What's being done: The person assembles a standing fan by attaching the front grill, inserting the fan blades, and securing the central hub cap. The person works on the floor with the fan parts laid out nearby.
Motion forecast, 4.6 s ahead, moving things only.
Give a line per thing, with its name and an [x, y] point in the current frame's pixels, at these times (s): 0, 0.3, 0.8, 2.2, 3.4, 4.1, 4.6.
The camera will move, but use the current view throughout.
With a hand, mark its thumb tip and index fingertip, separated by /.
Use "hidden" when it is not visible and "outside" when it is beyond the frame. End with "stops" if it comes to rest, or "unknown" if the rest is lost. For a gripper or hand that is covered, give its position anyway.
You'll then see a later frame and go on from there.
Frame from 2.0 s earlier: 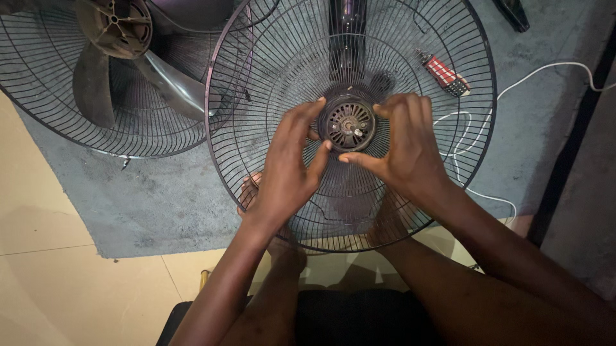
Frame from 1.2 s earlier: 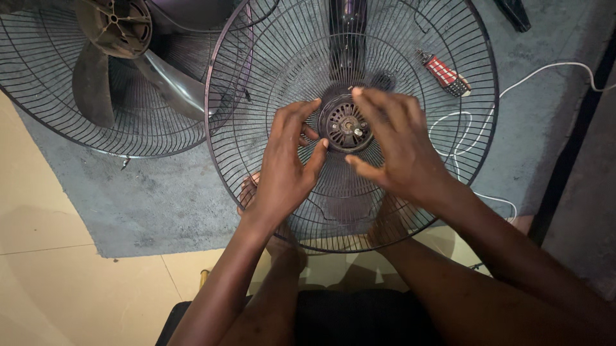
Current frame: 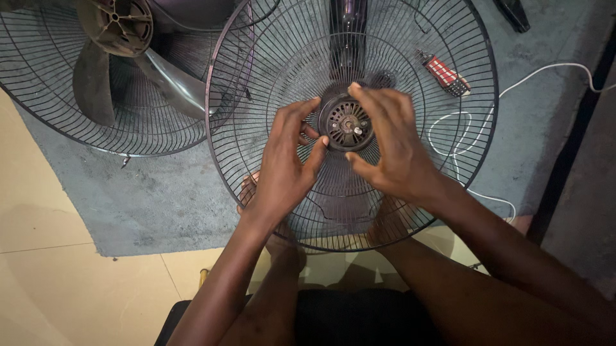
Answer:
left hand: [326, 141]/[318, 97] [326, 141]/[319, 98] [327, 140]/[319, 98] [324, 139]/[324, 110] [325, 139]/[323, 107] [339, 157]/[324, 106] [340, 157]/[324, 106]
right hand: [344, 161]/[357, 87] [335, 159]/[373, 80] [334, 158]/[373, 83] [337, 161]/[370, 88] [345, 162]/[361, 94] [365, 156]/[347, 101] [362, 157]/[357, 100]

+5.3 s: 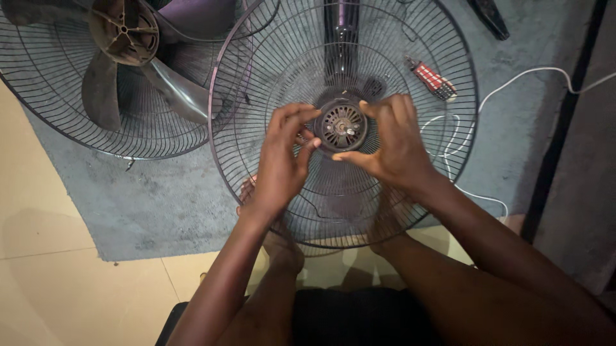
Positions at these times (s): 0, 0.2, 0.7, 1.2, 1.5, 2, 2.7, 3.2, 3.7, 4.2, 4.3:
left hand: [317, 145]/[319, 111] [315, 143]/[320, 112] [317, 140]/[315, 106] [321, 140]/[312, 105] [329, 146]/[310, 109] [332, 150]/[315, 99] [335, 150]/[307, 95] [342, 148]/[308, 106] [341, 151]/[309, 107] [340, 149]/[303, 102] [341, 149]/[303, 102]
right hand: [338, 164]/[365, 104] [333, 163]/[371, 107] [346, 147]/[359, 92] [339, 153]/[358, 91] [347, 152]/[349, 95] [348, 152]/[353, 90] [346, 155]/[351, 94] [350, 148]/[339, 100] [348, 150]/[344, 91] [349, 148]/[334, 97] [349, 148]/[333, 96]

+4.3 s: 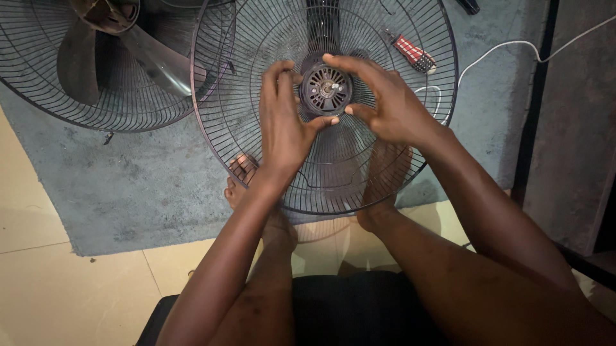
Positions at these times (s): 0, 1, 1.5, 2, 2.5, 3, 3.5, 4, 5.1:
left hand: [335, 120]/[296, 71] [327, 120]/[308, 70] [329, 122]/[306, 66] [336, 121]/[302, 76] [338, 119]/[301, 77] [336, 118]/[304, 76] [336, 120]/[304, 77] [332, 118]/[308, 65] [324, 117]/[315, 60]
right hand: [343, 115]/[328, 59] [329, 128]/[335, 50] [345, 117]/[347, 54] [344, 114]/[342, 62] [346, 111]/[336, 60] [348, 111]/[336, 59] [346, 108]/[339, 59] [343, 118]/[337, 57] [334, 120]/[353, 59]

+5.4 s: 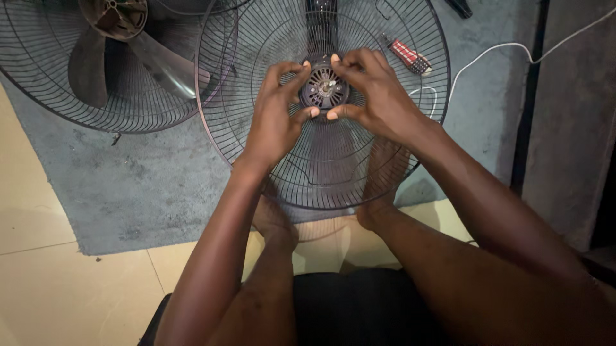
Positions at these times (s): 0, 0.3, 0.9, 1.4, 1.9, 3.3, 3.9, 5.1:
left hand: [316, 113]/[309, 64] [317, 116]/[305, 69] [320, 116]/[300, 75] [315, 115]/[304, 66] [312, 103]/[320, 51] [302, 91]/[304, 67] [324, 139]/[296, 60] [324, 140]/[293, 59]
right hand: [330, 124]/[332, 61] [332, 124]/[330, 62] [338, 119]/[323, 63] [331, 123]/[327, 62] [327, 117]/[347, 62] [327, 126]/[343, 62] [323, 125]/[342, 62] [317, 122]/[339, 50]

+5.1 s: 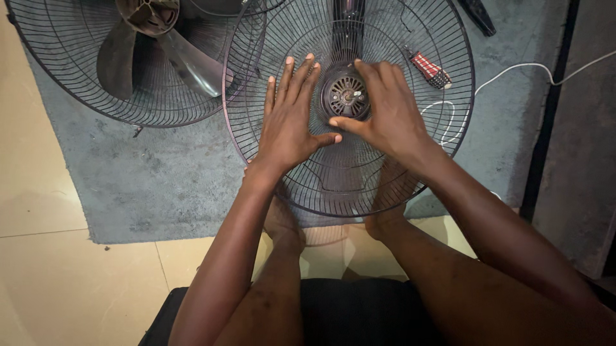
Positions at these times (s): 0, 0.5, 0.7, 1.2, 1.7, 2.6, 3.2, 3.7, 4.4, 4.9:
black plastic locking ring: [346, 96] [346, 97] [345, 97] [346, 98] [347, 98] [353, 107] [349, 105] stops
left hand: [338, 146]/[314, 65] [338, 146]/[313, 66] [338, 146]/[313, 65] [336, 148]/[313, 66] [337, 146]/[314, 65] [242, 72]/[232, 67] [240, 79]/[245, 87] [237, 78]/[244, 85] [244, 84]/[250, 89] [242, 80]/[246, 88]
right hand: [333, 127]/[360, 59] [337, 131]/[368, 57] [345, 133]/[353, 56] [337, 130]/[357, 64] [361, 130]/[347, 66] [360, 137]/[352, 78] [336, 138]/[369, 87] [326, 129]/[371, 75] [322, 121]/[378, 67] [327, 122]/[368, 74]

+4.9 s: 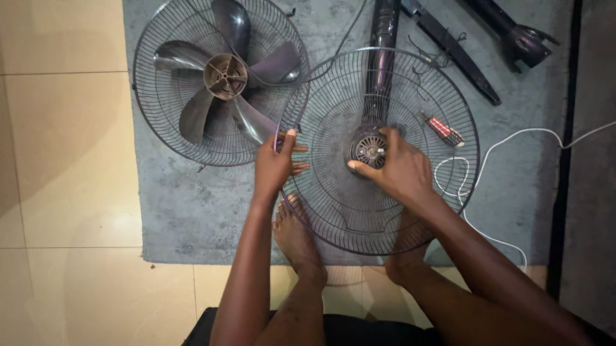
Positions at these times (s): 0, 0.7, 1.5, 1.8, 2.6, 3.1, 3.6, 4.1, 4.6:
five-blade black fan propeller: [225, 76] [222, 71] [194, 90] [186, 113] [365, 144] [375, 153] [374, 154] [376, 150] [384, 146]
left hand: [288, 130]/[289, 136] [215, 115]/[202, 106] [189, 117]/[172, 113] [296, 194]/[290, 199] [324, 180]/[350, 185] [351, 191]/[359, 198] [355, 191]/[358, 195] [357, 190]/[364, 189] [370, 194]/[373, 194]
right hand: [352, 166]/[387, 130] [359, 172]/[386, 132] [362, 173]/[390, 134] [362, 171]/[389, 130] [468, 134]/[451, 132] [464, 133]/[451, 132] [450, 134]/[456, 124] [398, 159]/[412, 121] [379, 168]/[398, 119]

